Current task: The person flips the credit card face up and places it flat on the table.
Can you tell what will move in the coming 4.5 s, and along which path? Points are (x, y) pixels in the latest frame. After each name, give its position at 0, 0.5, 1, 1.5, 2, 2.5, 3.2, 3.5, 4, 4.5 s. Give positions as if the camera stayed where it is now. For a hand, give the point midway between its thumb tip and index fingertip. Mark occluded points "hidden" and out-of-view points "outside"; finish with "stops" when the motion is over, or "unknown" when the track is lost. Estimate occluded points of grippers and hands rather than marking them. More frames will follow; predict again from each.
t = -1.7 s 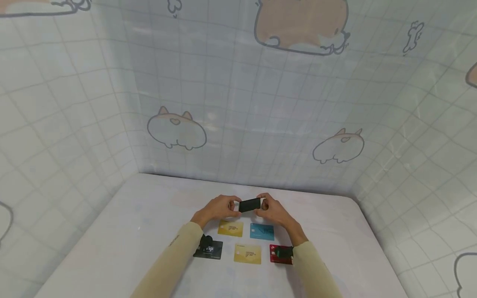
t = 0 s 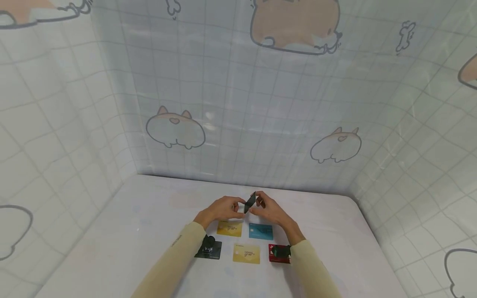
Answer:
black credit card with chip: (250, 202) (252, 204) (252, 203) (250, 204) (249, 205) (250, 204) (246, 204) (245, 206) stops

